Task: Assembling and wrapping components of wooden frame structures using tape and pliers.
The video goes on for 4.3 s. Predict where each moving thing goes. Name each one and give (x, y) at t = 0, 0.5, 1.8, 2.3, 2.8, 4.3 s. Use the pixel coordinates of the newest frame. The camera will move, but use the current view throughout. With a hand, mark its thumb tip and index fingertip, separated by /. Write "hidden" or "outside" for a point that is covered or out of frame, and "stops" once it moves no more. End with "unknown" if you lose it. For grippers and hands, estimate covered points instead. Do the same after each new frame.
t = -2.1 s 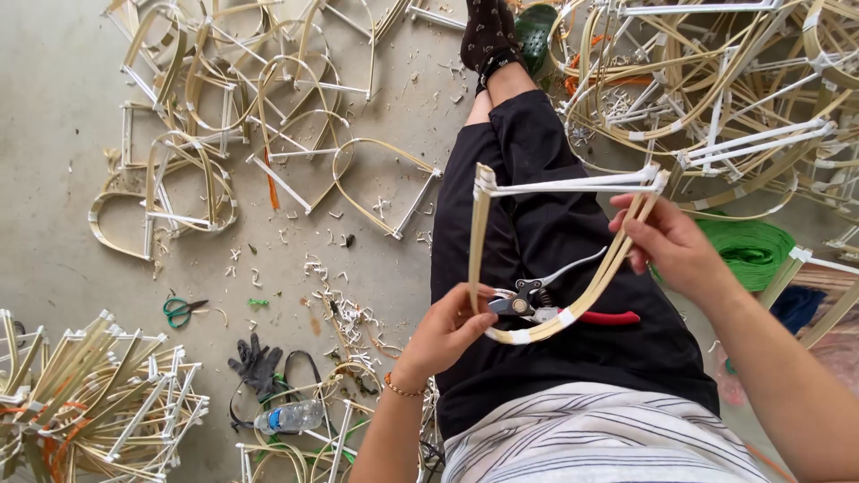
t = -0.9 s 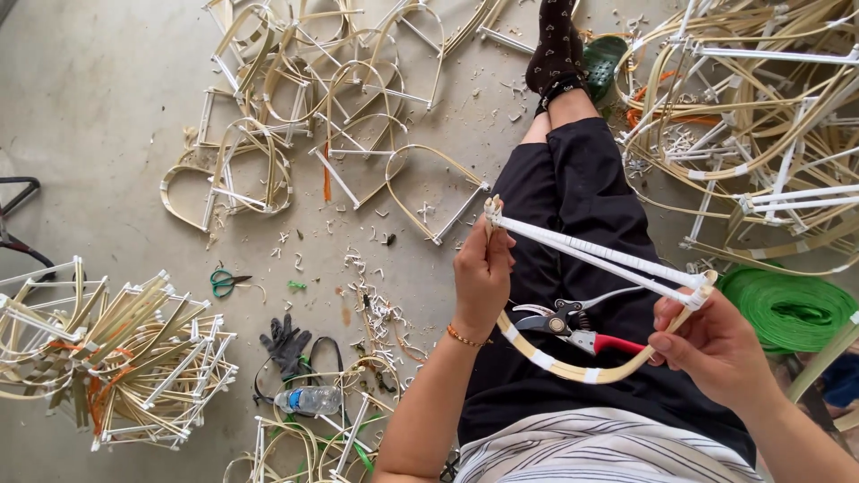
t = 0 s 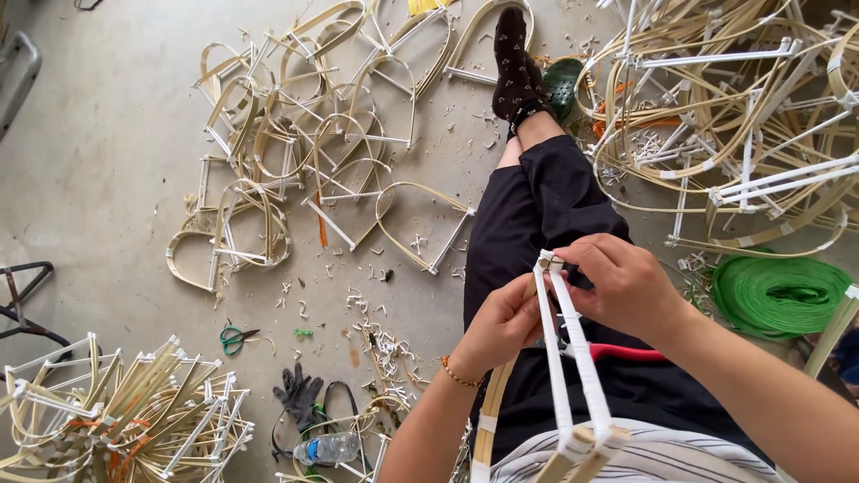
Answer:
U-shaped bamboo frame with white crossbars: (544, 376) (529, 326) (500, 360) (488, 364) (495, 361) (500, 360)
left hand: (547, 295)/(566, 284) (475, 258)/(488, 246) (564, 335)/(555, 322) (567, 334)/(557, 323) (563, 334)/(559, 313) (569, 329)/(568, 318)
right hand: (553, 281)/(560, 253) (572, 277)/(570, 236) (631, 331)/(628, 319) (621, 315)/(614, 288) (608, 337)/(585, 319) (606, 323)/(604, 316)

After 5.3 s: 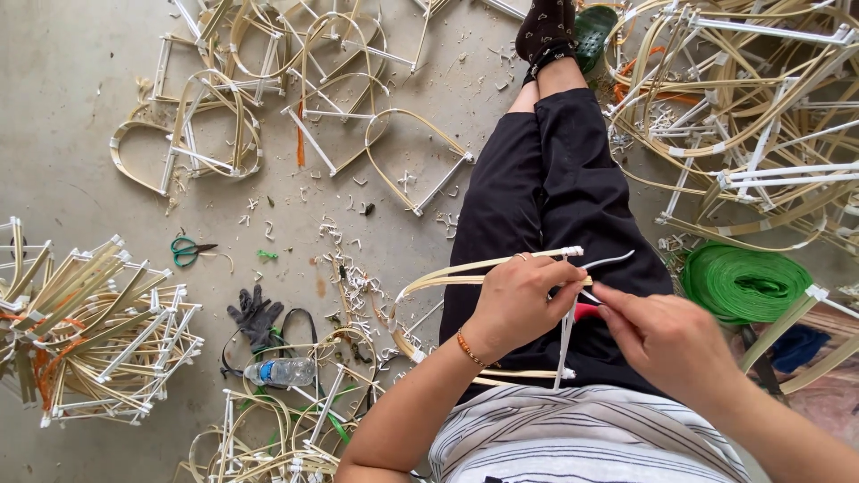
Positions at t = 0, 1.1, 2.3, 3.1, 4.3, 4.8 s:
left hand: (582, 285)/(577, 280) (577, 295)/(583, 280) (599, 309)/(598, 299) (586, 305)/(585, 292) (591, 329)/(583, 314) (602, 323)/(589, 308)
right hand: (603, 318)/(602, 286) (596, 304)/(584, 309) (623, 289)/(601, 286) (596, 306)/(582, 300) (624, 362)/(599, 350) (612, 315)/(627, 294)

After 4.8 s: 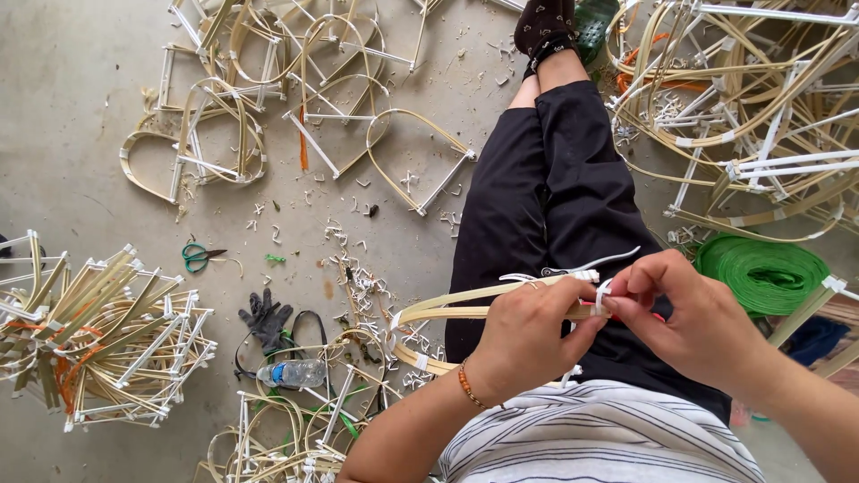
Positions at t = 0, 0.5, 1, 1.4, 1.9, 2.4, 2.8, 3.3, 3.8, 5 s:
U-shaped bamboo frame with white crossbars: (493, 326) (495, 325) (495, 324) (500, 324) (499, 320) (496, 320) (502, 319) (512, 327) (510, 328) (504, 324)
left hand: (602, 321)/(588, 307) (601, 323)/(584, 302) (598, 320)/(582, 319) (604, 330)/(585, 326) (583, 297)/(587, 284) (593, 294)/(594, 284) (617, 321)/(608, 293) (627, 340)/(617, 308) (624, 342)/(600, 304) (561, 317)/(570, 300)
right hand: (614, 312)/(629, 291) (612, 303)/(609, 276) (609, 295)/(606, 287) (606, 306)/(598, 310) (607, 301)/(595, 306) (607, 308)/(604, 302) (621, 295)/(611, 298) (646, 292)/(633, 290) (601, 326)/(604, 321) (544, 332)/(520, 323)

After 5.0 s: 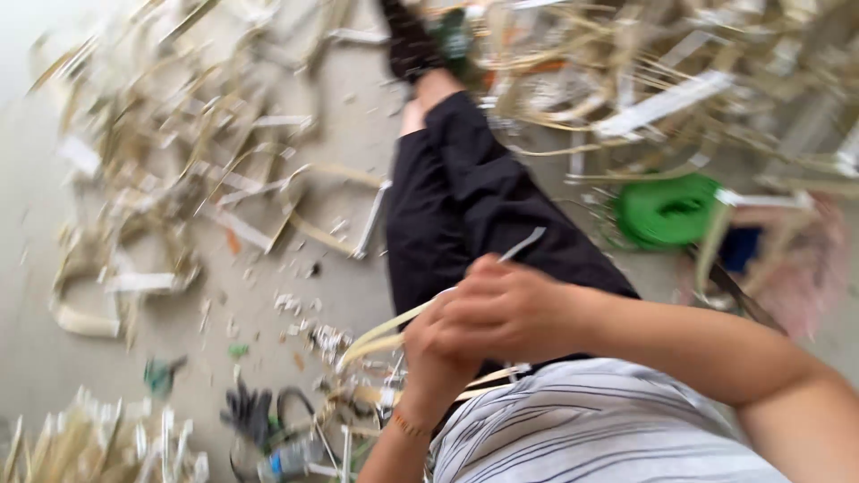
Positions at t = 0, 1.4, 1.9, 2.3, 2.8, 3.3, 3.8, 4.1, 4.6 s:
U-shaped bamboo frame with white crossbars: (429, 346) (271, 312) (317, 310) (356, 326) (457, 309) (442, 334) (431, 319) (369, 343) (434, 345)
large green-handled scissors: hidden (686, 309) (708, 324) (744, 379) (606, 253) (544, 254) (681, 216) (681, 232) (704, 211)
left hand: (484, 320)/(483, 302) (272, 290)/(279, 282) (327, 271)/(338, 262) (363, 264)/(369, 252) (449, 242)/(445, 224) (456, 269)/(441, 247) (357, 237)/(362, 233) (426, 260)/(441, 267) (466, 253)/(485, 254)
right hand: (466, 341)/(436, 343) (683, 303)/(716, 308) (703, 317)/(716, 334) (730, 383)/(759, 397) (594, 285)/(614, 236) (544, 279)/(559, 237) (662, 225)/(696, 207) (680, 246)/(695, 223) (577, 244)/(569, 216)

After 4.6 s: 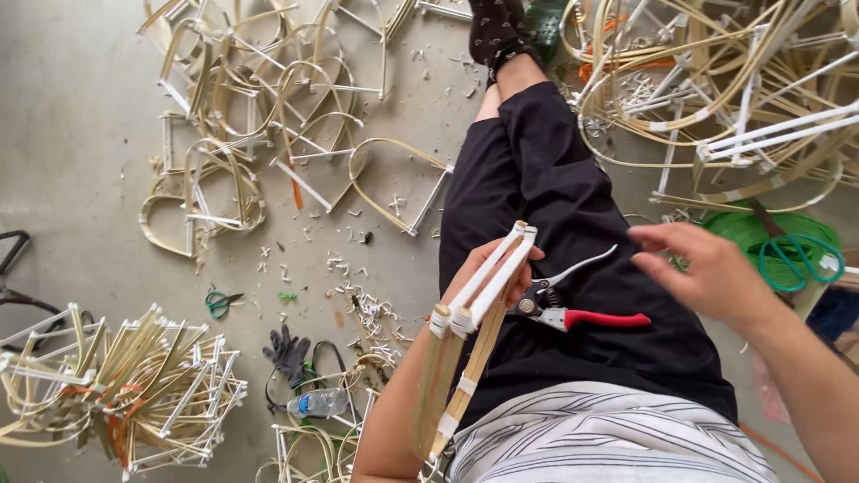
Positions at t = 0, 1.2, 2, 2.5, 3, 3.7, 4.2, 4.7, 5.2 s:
U-shaped bamboo frame with white crossbars: (470, 335) (529, 260) (556, 326) (546, 332) (559, 347) (529, 318) (507, 330) (504, 352) (504, 322)
left hand: (519, 251)/(538, 255) (443, 205)/(432, 182) (563, 263)/(572, 231) (562, 276)/(575, 294) (565, 229)/(579, 212) (513, 233)/(530, 206) (567, 356)/(573, 329) (578, 389)/(579, 361) (571, 358)/(571, 315)
right hand: (641, 262)/(638, 230) (590, 281)/(583, 241) (595, 250)/(573, 236) (603, 242)/(622, 212) (585, 237)/(597, 200) (612, 212)/(594, 203) (586, 290)/(602, 318) (603, 384)/(591, 395) (602, 360)/(624, 385)

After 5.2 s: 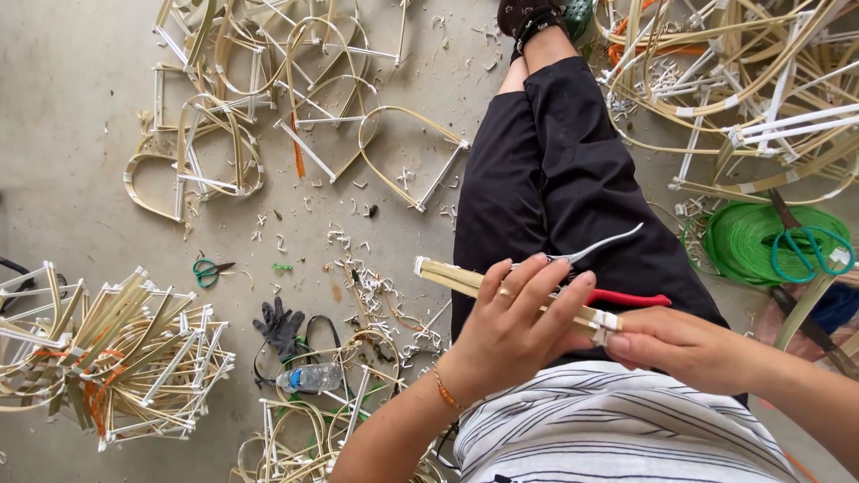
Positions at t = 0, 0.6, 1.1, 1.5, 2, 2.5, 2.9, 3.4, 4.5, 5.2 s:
U-shaped bamboo frame with white crossbars: (517, 295) (493, 346) (500, 372) (551, 379) (519, 374) (458, 303) (500, 269) (557, 205) (677, 218) (655, 230)
red-handled pruning shears: (584, 279) (571, 272) (650, 287) (634, 297) (628, 295) (605, 249) (576, 279) (577, 269) stops
left hand: (592, 334)/(597, 290) (467, 221)/(485, 214) (536, 264)/(559, 245) (557, 269)/(572, 255) (563, 278)/(579, 265) (462, 212)/(481, 190) (452, 198)/(458, 182) (470, 153)/(472, 143) (585, 318)/(580, 255) (553, 316)/(550, 275)
right hand: (614, 338)/(635, 363) (600, 293)/(589, 226) (672, 353)/(642, 289) (652, 365)/(620, 268) (651, 351)/(615, 265) (623, 303)/(608, 248) (607, 305)/(582, 256) (624, 253)/(583, 211) (680, 230)/(669, 192) (658, 244)/(647, 205)

